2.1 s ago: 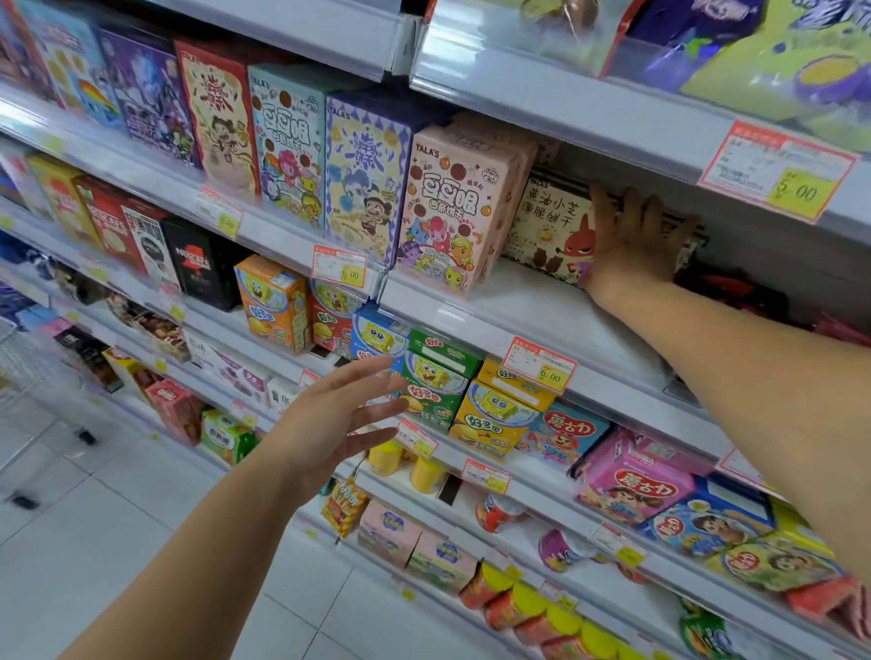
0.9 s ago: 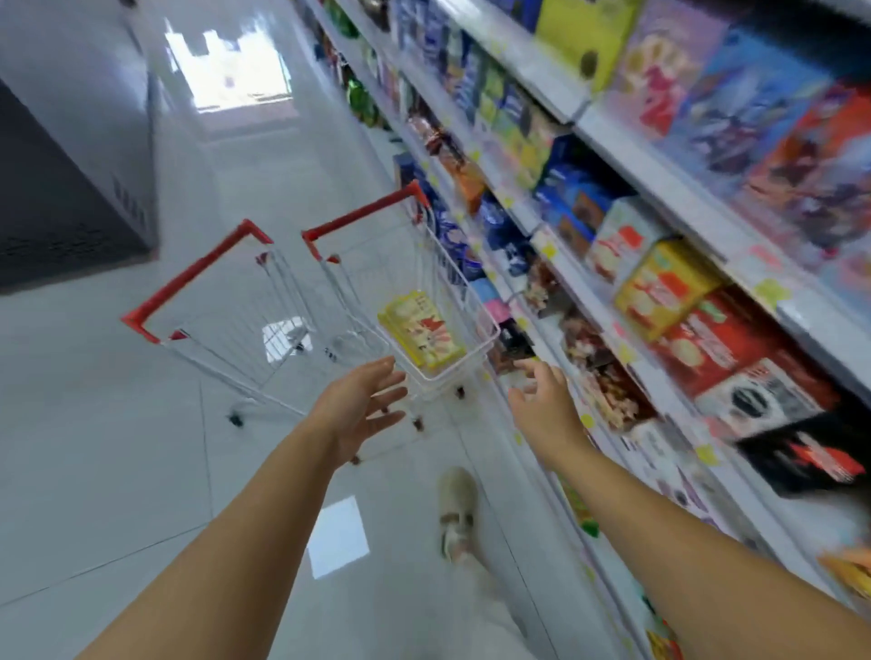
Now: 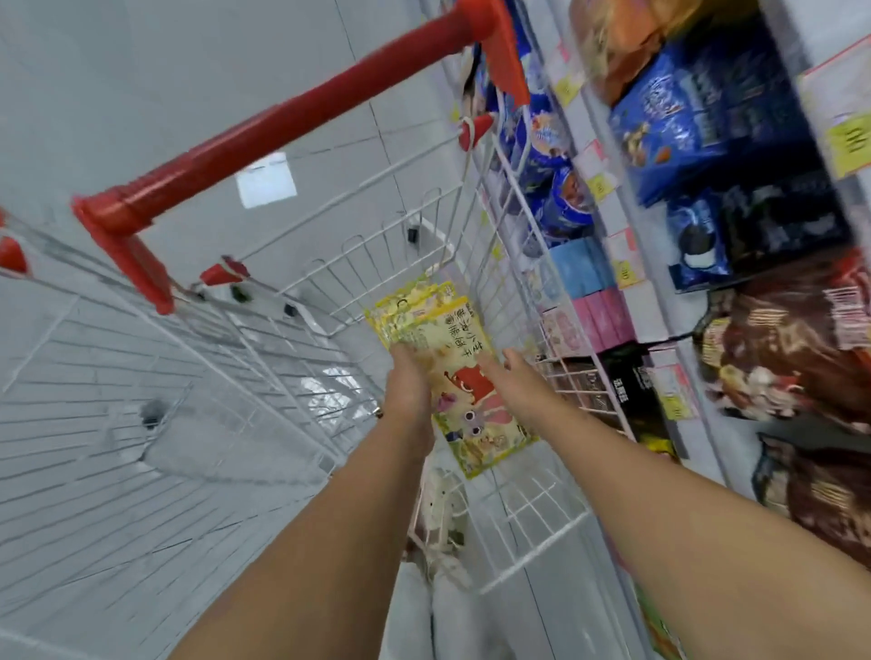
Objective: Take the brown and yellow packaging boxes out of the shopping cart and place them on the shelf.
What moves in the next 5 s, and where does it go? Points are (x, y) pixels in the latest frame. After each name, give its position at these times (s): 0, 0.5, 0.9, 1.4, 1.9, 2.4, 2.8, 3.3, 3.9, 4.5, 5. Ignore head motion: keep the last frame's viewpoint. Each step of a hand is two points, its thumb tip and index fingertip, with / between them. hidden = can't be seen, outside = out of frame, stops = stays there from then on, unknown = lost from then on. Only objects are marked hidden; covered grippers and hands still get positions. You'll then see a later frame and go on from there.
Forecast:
yellow cartoon biscuit box: (465, 389) (482, 377) (629, 514) hidden hidden hidden hidden hidden hidden hidden hidden
yellow cartoon biscuit box: (422, 320) (444, 300) (503, 447) hidden hidden hidden hidden hidden hidden hidden hidden
left hand: (403, 343)/(433, 355) (428, 321)/(464, 337) (552, 408)/(576, 440) unknown
right hand: (477, 353)/(498, 350) (487, 345)/(507, 338) (677, 429)/(608, 389) unknown

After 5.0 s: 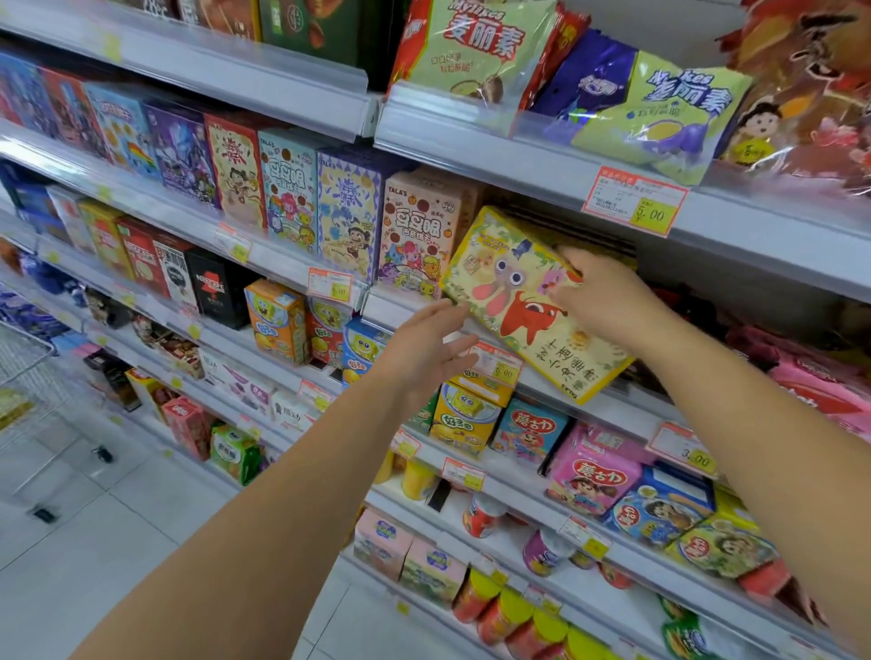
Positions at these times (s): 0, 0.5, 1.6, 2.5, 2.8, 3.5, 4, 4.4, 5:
yellow cartoon biscuit box: (540, 305) (534, 284) (450, 334) (527, 281) (537, 268) (522, 281) (535, 262) (538, 266) (514, 258)
left hand: (466, 307)/(454, 304) (451, 274)/(445, 276) (406, 341)/(425, 297) (424, 246)/(446, 236) (460, 214)/(476, 234) (432, 267)/(443, 265) (483, 274)/(474, 256) (483, 266)/(484, 265) (228, 296)/(251, 312)
right hand: (554, 282)/(555, 246) (542, 264)/(538, 223) (515, 337)/(514, 250) (597, 300)/(607, 259) (605, 294)/(618, 257) (574, 320)/(584, 266) (512, 315)/(520, 267) (505, 316)/(522, 291) (299, 313)/(315, 300)

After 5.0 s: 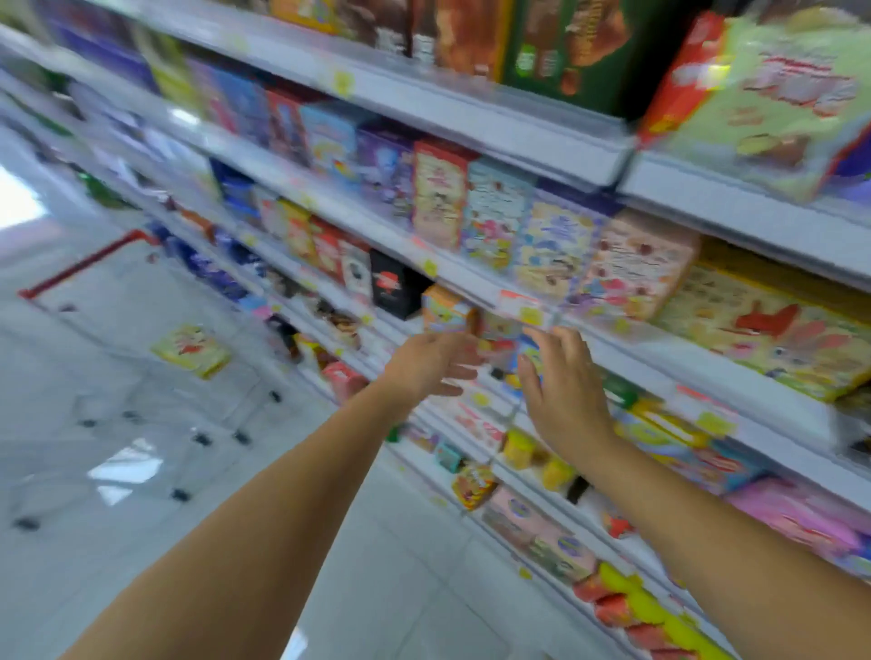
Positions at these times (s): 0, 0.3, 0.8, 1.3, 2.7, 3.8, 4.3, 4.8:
yellow cartoon biscuit box: (192, 348) (192, 348) (192, 348) (192, 348) (136, 277) (144, 305) (440, 434) (658, 492)
yellow cartoon biscuit box: hidden hidden hidden (97, 292) (99, 280) (54, 301) (278, 451) (575, 522)
left hand: (451, 336)/(465, 347) (226, 345)/(241, 352) (73, 310)/(91, 315) (108, 295)/(116, 296) (115, 273)/(132, 281) (37, 269)/(124, 289) (268, 404)/(301, 418) (562, 468)/(540, 442)
right hand: (511, 355)/(516, 335) (328, 362)/(337, 350) (182, 293)/(191, 291) (164, 296)/(177, 296) (133, 273)/(145, 289) (169, 302)/(156, 311) (457, 395)/(440, 408) (657, 469)/(625, 442)

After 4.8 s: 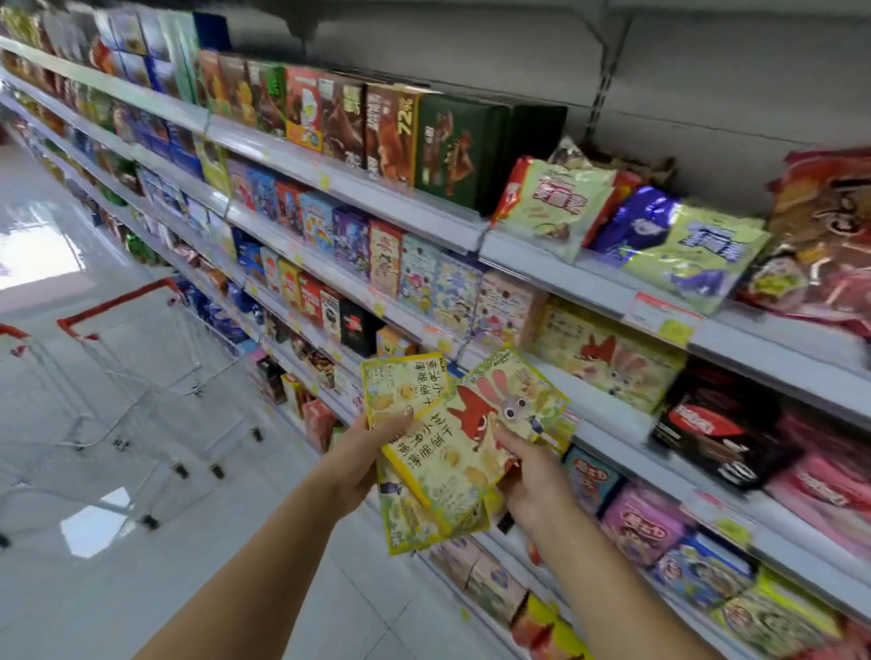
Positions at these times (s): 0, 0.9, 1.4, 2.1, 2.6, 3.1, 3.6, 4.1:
yellow cartoon biscuit box: (476, 438) (486, 423) (575, 379) (588, 367) (596, 345) (596, 345) (596, 345) hidden
yellow cartoon biscuit box: (415, 449) (409, 400) (457, 413) (483, 411) (507, 410) (555, 374) (575, 366) (573, 363)
left hand: (414, 416)/(415, 411) (410, 353)/(414, 366) (449, 374)/(457, 380) (467, 375)/(485, 383) (487, 372)/(507, 383) (513, 365)/(523, 375) (491, 325)/(486, 316) (490, 320)/(490, 317)
right hand: (484, 428)/(489, 427) (532, 425)/(559, 385) (611, 387)/(641, 358) (576, 394)/(581, 366) (554, 378)/(565, 367) (586, 392)/(597, 349) (611, 376)/(615, 338) (611, 375)/(622, 344)

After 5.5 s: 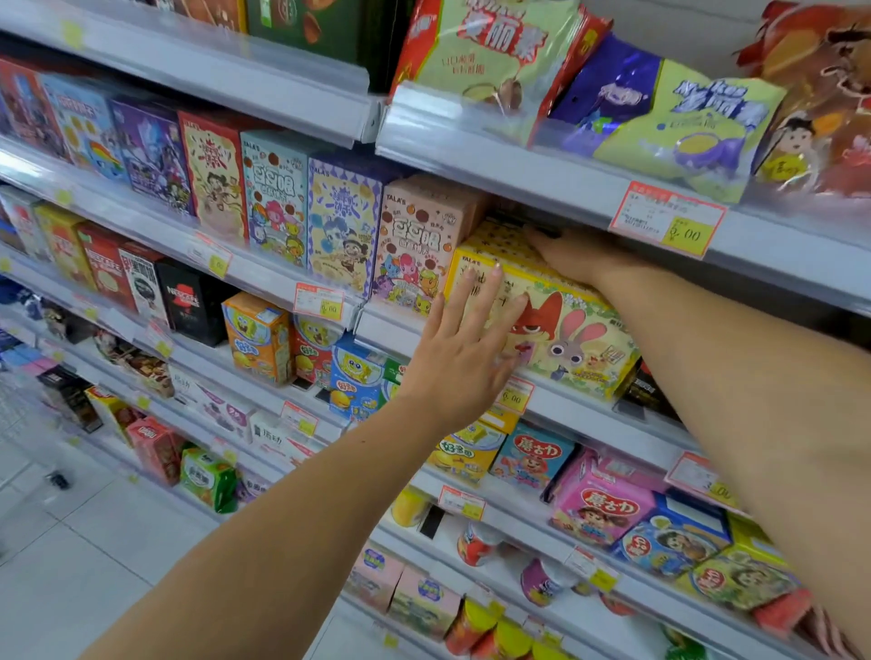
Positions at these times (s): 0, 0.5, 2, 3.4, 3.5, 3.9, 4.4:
yellow cartoon biscuit box: (542, 324) (532, 336) (506, 301) hidden hidden hidden hidden
left hand: (514, 354)/(513, 297) (487, 343)/(476, 282) (244, 222)/(228, 166) (44, 121)/(55, 74) (26, 114)/(31, 67) (12, 112)/(8, 60) outside
right hand: (520, 225)/(548, 222) (511, 195)/(522, 181) (284, 265)/(287, 209) (80, 158)/(99, 100) (58, 150)/(70, 90) (52, 142)/(63, 81) outside

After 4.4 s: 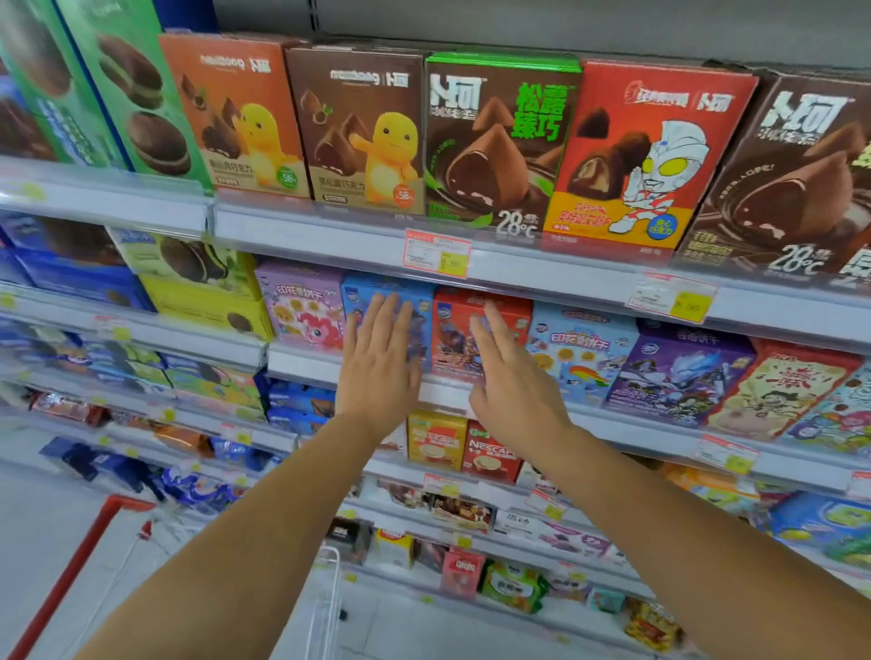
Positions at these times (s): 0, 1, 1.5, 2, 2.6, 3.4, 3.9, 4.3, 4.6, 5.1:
left hand: (415, 353)/(401, 300) (296, 314)/(302, 278) (238, 82)/(219, 21) (246, 75)/(227, 23) (517, 116)/(521, 21) (598, 80)/(598, 41) (629, 54)/(621, 48) (775, 65)/(739, 24) (815, 91)/(780, 56) outside/(843, 41)
right hand: (478, 377)/(475, 309) (362, 334)/(347, 284) (380, 131)/(382, 30) (355, 125)/(386, 21) (574, 121)/(642, 35) (641, 91)/(637, 61) (644, 83)/(656, 37) (863, 67)/(846, 41) (860, 85)/(838, 58) outside

